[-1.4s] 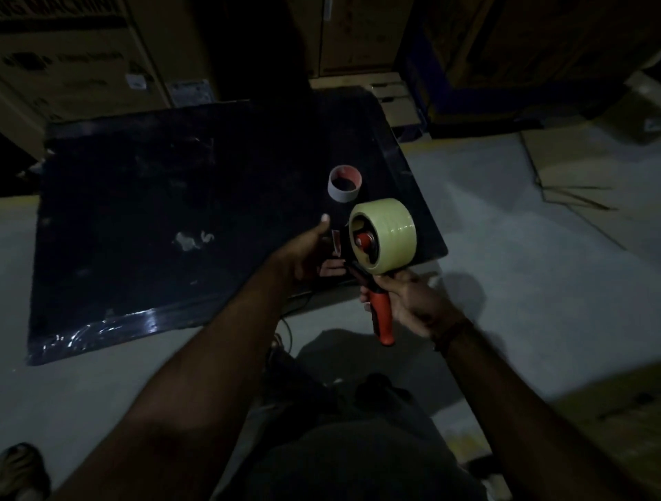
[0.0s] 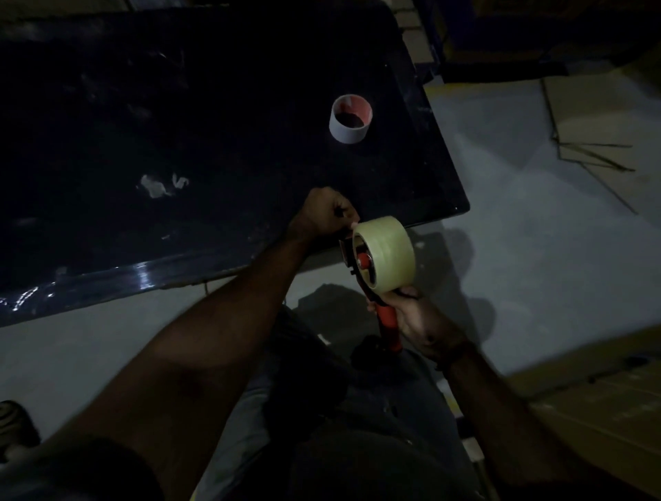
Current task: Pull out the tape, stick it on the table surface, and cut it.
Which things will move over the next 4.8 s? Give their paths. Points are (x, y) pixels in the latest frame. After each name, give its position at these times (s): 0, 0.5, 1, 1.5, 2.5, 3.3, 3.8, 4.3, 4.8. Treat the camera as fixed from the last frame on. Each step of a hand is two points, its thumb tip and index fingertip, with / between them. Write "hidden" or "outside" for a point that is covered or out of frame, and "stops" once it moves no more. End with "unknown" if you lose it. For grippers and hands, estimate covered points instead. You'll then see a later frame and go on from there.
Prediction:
red-handled tape dispenser with tape roll: (379, 269) (375, 273) (387, 284) (374, 269) (364, 261) (409, 274) (365, 189) (270, 143) (252, 118)
left hand: (351, 226)/(352, 223) (354, 224)/(336, 197) (356, 226)/(339, 193) (356, 226)/(338, 193) (350, 221)/(337, 188) (336, 207)/(321, 191) (258, 198)/(241, 195) (187, 148)/(179, 170) (145, 112)/(147, 147)
right hand: (377, 294)/(368, 290) (375, 296)/(368, 293) (388, 301)/(380, 301) (380, 294)/(380, 315) (372, 281)/(369, 300) (419, 295)/(407, 328) (371, 216)/(369, 247) (280, 180)/(293, 205) (262, 148)/(265, 171)

